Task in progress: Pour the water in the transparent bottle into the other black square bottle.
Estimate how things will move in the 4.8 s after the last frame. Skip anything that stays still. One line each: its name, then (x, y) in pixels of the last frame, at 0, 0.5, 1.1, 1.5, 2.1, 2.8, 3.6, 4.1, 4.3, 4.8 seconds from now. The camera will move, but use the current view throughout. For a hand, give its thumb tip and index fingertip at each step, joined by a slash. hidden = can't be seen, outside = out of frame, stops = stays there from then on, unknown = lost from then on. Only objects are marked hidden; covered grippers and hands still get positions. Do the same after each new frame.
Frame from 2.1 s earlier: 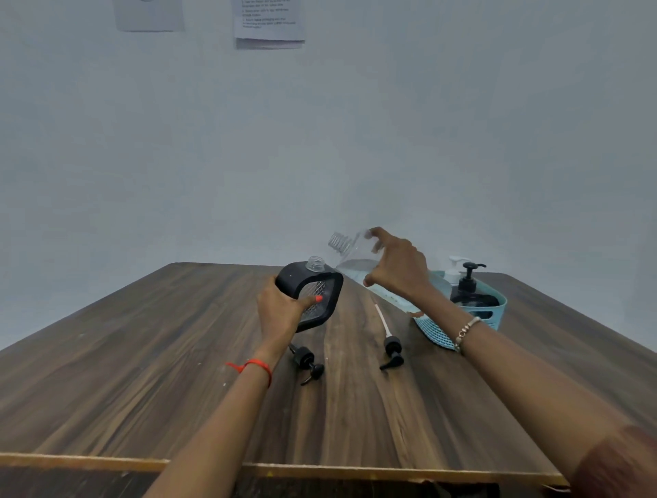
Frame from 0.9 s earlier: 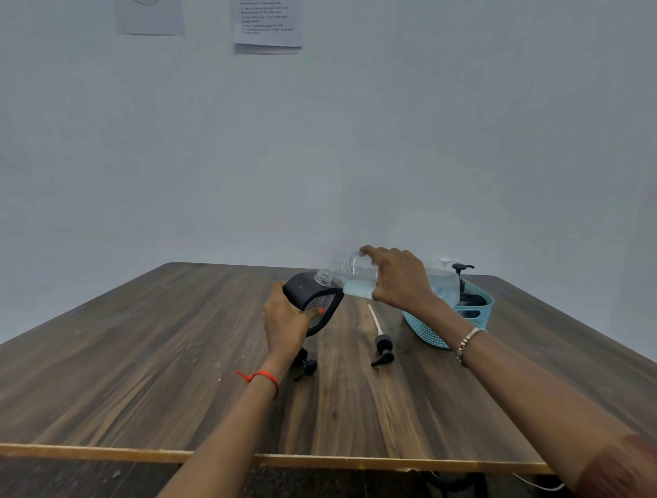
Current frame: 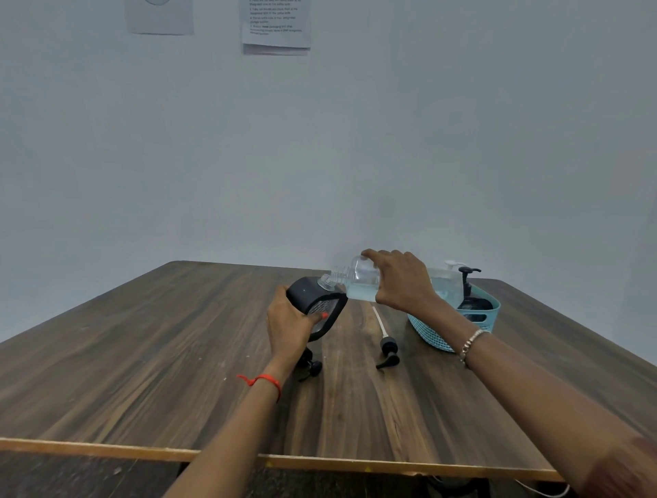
transparent bottle: (396, 283) (395, 283) (395, 282) (394, 282) (399, 282) (405, 284) (388, 287) (358, 265) (343, 270) (340, 283)
black square bottle with clear window: (318, 307) (317, 307) (318, 308) (317, 309) (319, 310) (322, 311) (326, 313) (300, 305) (296, 305) (290, 306)
left hand: (327, 312)/(300, 292) (327, 312)/(299, 291) (329, 314)/(299, 293) (328, 314)/(299, 295) (330, 315)/(302, 295) (333, 315)/(303, 295) (339, 315)/(309, 296) (310, 304)/(284, 290) (303, 305)/(281, 288) (296, 306)/(275, 291)
right hand: (382, 284)/(361, 251) (381, 283)/(360, 251) (382, 281)/(360, 250) (380, 281)/(359, 250) (382, 281)/(360, 249) (385, 283)/(363, 250) (375, 296)/(369, 252) (350, 268)/(366, 237) (341, 279)/(355, 249) (342, 292)/(355, 262)

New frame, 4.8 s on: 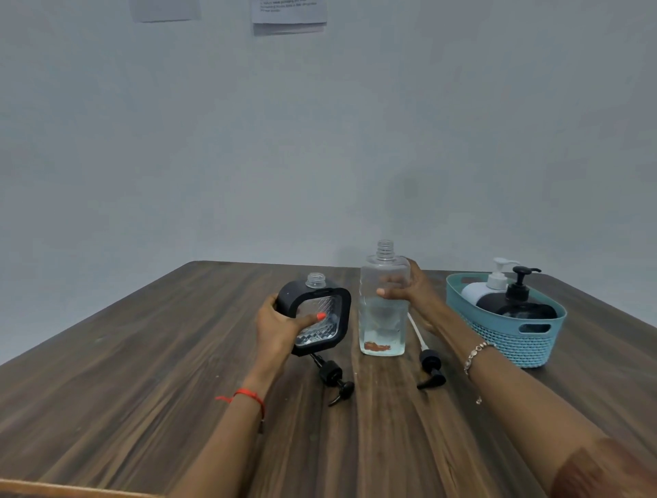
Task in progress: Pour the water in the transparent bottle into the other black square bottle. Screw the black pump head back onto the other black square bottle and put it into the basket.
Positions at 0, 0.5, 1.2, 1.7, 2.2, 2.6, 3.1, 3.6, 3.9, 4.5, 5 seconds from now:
transparent bottle: (384, 304) (380, 275) stops
black square bottle with clear window: (315, 316) (307, 308) (320, 311) (361, 317) (362, 317) (372, 316) (377, 317) (385, 321) (383, 323) (387, 326) (392, 327)
black pump head with short tube: (332, 375) (332, 375) (386, 227) (385, 213) (400, 200) (376, 254) (376, 259) (386, 263) (382, 266) (388, 265) (390, 266)
left hand: (323, 317)/(297, 299) (318, 306)/(290, 291) (330, 309)/(301, 291) (368, 321)/(339, 294) (371, 323)/(340, 294) (381, 317)/(353, 287) (383, 318)/(357, 292) (393, 323)/(364, 295) (389, 328)/(364, 298) (395, 328)/(367, 299) (400, 329)/(372, 302)
right hand: (374, 299)/(387, 263) (362, 341)/(335, 341) (375, 235)/(375, 227) (373, 221)/(374, 218) (387, 200)/(389, 197) (354, 269)/(390, 276) (377, 274)/(381, 260) (375, 274)/(384, 264) (385, 285)/(377, 267) (376, 286)/(383, 273) (382, 284)/(389, 271)

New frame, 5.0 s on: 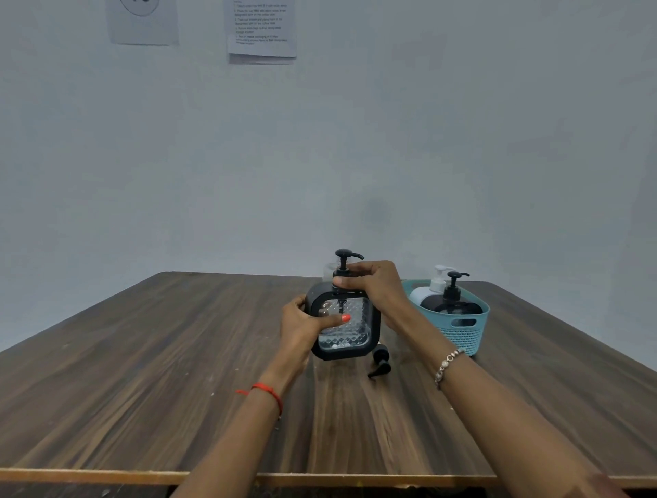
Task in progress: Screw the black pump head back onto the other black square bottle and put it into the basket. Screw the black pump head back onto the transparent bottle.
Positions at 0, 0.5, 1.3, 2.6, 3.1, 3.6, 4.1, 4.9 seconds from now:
black square bottle with clear window: (343, 321) (349, 322) (401, 307) (428, 243) (427, 272) (424, 280) (426, 287) (416, 287)
black pump head with short tube: (343, 270) (352, 271) (404, 259) (434, 212) (431, 250) (432, 266) (430, 273) (429, 272)
left hand: (349, 322)/(327, 301) (357, 322)/(334, 299) (406, 303)/(388, 281) (417, 243)/(411, 223) (422, 270)/(417, 259) (415, 284)/(413, 284) (415, 284)/(415, 287) (394, 269)/(397, 265)
right hand: (333, 284)/(339, 273) (338, 282)/(344, 272) (418, 308)/(419, 283) (448, 237)/(446, 223) (455, 278)/(446, 269) (454, 286)/(458, 289) (459, 287)/(455, 293) (408, 296)/(389, 290)

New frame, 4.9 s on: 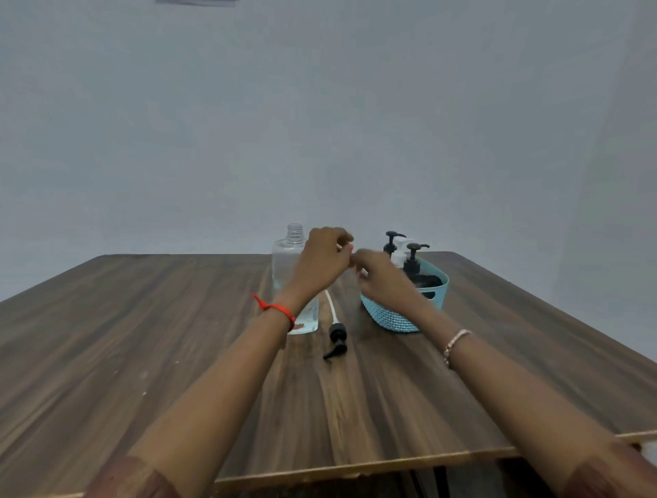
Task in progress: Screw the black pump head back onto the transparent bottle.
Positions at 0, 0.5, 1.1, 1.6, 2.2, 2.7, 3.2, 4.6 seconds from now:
transparent bottle: (288, 275) (288, 275) (298, 285) stops
black pump head with long white tube: (338, 334) (338, 340) (374, 125) (337, 116) (298, 218) stops
left hand: (348, 242)/(351, 239) (313, 316)/(311, 311) (293, 263)/(273, 255) (310, 255)/(285, 238) (312, 263)/(286, 245) (309, 267)/(284, 246) stops
right hand: (364, 271)/(345, 266) (336, 346)/(325, 338) (363, 120)/(359, 125) (326, 112)/(326, 121) (284, 226)/(297, 229) (277, 223)/(297, 225) (282, 226)/(297, 224) (276, 227)/(294, 224)

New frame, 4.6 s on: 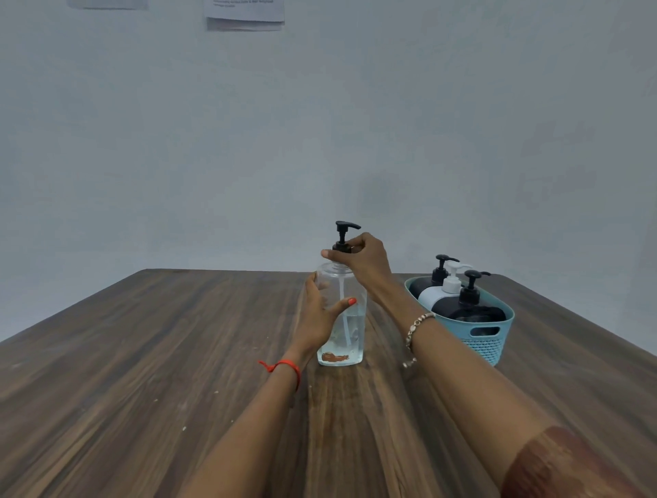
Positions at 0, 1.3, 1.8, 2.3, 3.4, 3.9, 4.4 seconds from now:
transparent bottle: (342, 313) (342, 314) (343, 314) (343, 315) (361, 243) (399, 231) (417, 243)
black pump head with long white tube: (342, 243) (343, 245) (343, 246) (343, 247) (363, 188) (401, 199) (419, 217)
left hand: (355, 296)/(324, 271) (354, 295)/(323, 271) (355, 295)/(323, 272) (354, 298)/(324, 274) (347, 243)/(354, 237) (391, 240)/(393, 235) (410, 258)/(410, 250)
right hand: (323, 251)/(341, 247) (329, 253)/(333, 248) (327, 249)/(333, 250) (334, 258)/(334, 254) (370, 239)/(380, 229) (412, 230)/(410, 234) (429, 249)/(428, 251)

